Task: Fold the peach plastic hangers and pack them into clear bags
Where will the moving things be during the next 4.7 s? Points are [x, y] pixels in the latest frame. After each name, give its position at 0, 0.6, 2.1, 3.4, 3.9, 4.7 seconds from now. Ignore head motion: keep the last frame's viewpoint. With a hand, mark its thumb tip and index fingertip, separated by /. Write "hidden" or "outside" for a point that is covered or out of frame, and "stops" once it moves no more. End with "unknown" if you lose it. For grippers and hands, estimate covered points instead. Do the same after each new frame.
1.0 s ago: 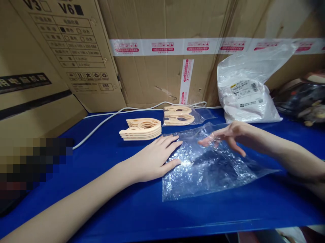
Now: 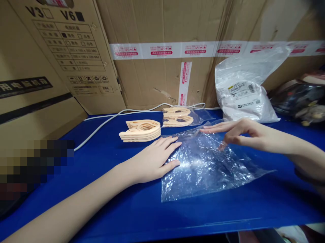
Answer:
clear plastic bag: [206, 163] [203, 166] [201, 159] [199, 176] stops
folded peach plastic hanger: [142, 126] [142, 126] [149, 126] [185, 167] [177, 156] [184, 145]
left hand: [181, 163]/[182, 144] [182, 165]/[182, 144] [160, 129]/[153, 113] [193, 188]/[191, 151] [188, 173]/[186, 143] [185, 166]/[182, 131]
right hand: [225, 141]/[220, 154] [205, 174]/[185, 148] [221, 153]/[204, 136] [213, 131]/[207, 129] [200, 174]/[185, 163] [204, 143]/[198, 142]

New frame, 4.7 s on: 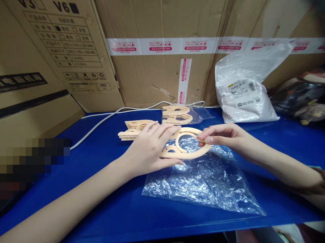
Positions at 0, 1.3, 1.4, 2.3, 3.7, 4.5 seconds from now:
clear plastic bag: [197, 175] [197, 175] [197, 172] hidden [196, 163] [195, 160]
folded peach plastic hanger: [183, 143] [222, 131] [230, 132] [226, 144] hidden [220, 141]
left hand: [184, 165]/[180, 130] [182, 174]/[179, 135] [182, 169]/[178, 139] unknown
right hand: [203, 142]/[197, 141] [227, 144]/[213, 122] [236, 144]/[220, 123] [237, 158]/[219, 140] unknown

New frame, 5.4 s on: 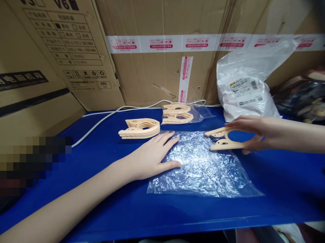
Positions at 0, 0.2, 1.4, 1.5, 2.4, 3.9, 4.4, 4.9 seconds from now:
clear plastic bag: [198, 166] [200, 168] [201, 164] [201, 164] [195, 161] [202, 166] [206, 167] [208, 165]
folded peach plastic hanger: [234, 138] [237, 141] [240, 144] [236, 147] [218, 152] [194, 148] [193, 148] [191, 148]
left hand: [182, 166]/[180, 140] [196, 170]/[205, 152] [206, 161]/[212, 162] [205, 158]/[210, 159] [217, 163]/[223, 165] [213, 191]/[216, 164] [206, 175]/[207, 162] [207, 178]/[208, 168]
right hand: [238, 150]/[222, 131] [248, 150]/[228, 131] [253, 155]/[228, 136] [249, 159]/[224, 140] [234, 168]/[207, 145] [217, 158]/[219, 153] [221, 164]/[233, 162] [215, 158]/[224, 158]

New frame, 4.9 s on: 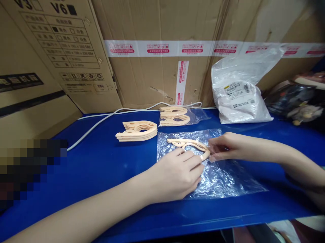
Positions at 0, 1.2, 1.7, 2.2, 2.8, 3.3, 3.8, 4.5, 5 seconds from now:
folded peach plastic hanger: [188, 149] [183, 145] [180, 144] stops
left hand: [202, 178]/[204, 169] [204, 185]/[201, 158] [204, 185]/[200, 159] [201, 178]/[197, 165] [201, 178]/[196, 170] stops
right hand: [211, 159]/[219, 159] [202, 156]/[207, 149] [202, 158]/[211, 151] [201, 156]/[205, 151] stops

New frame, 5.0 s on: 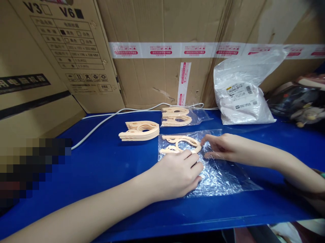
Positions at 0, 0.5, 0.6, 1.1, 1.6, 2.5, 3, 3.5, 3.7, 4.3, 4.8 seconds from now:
right hand: [205, 156]/[205, 150] [205, 156]/[206, 151] [205, 156]/[206, 151] [205, 156]/[205, 151] [203, 155]/[199, 149] [204, 154]/[200, 152] [202, 153]/[198, 151] [201, 151]/[196, 149] [202, 151]/[196, 148] [203, 152]/[196, 147] [199, 149]/[193, 144]

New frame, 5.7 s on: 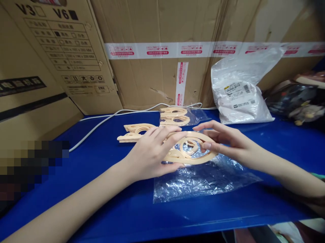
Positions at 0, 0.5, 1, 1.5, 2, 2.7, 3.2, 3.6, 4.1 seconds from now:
folded peach plastic hanger: [188, 148] [187, 148] [191, 157] [222, 137] [234, 138] [220, 155] [212, 163] [212, 163] [210, 170]
left hand: [182, 163]/[185, 135] [180, 164]/[181, 133] [188, 171]/[186, 140] [170, 173]/[169, 125] [164, 194]/[174, 143] [164, 194]/[174, 145] [165, 192]/[174, 145] [165, 192]/[173, 144] [167, 191]/[175, 146]
right hand: [204, 146]/[193, 132] [201, 153]/[193, 134] [196, 175]/[182, 143] [223, 147]/[210, 120] [233, 143]/[221, 124] [229, 163]/[205, 138] [223, 172]/[196, 140] [226, 156]/[206, 139] [225, 170]/[201, 144]

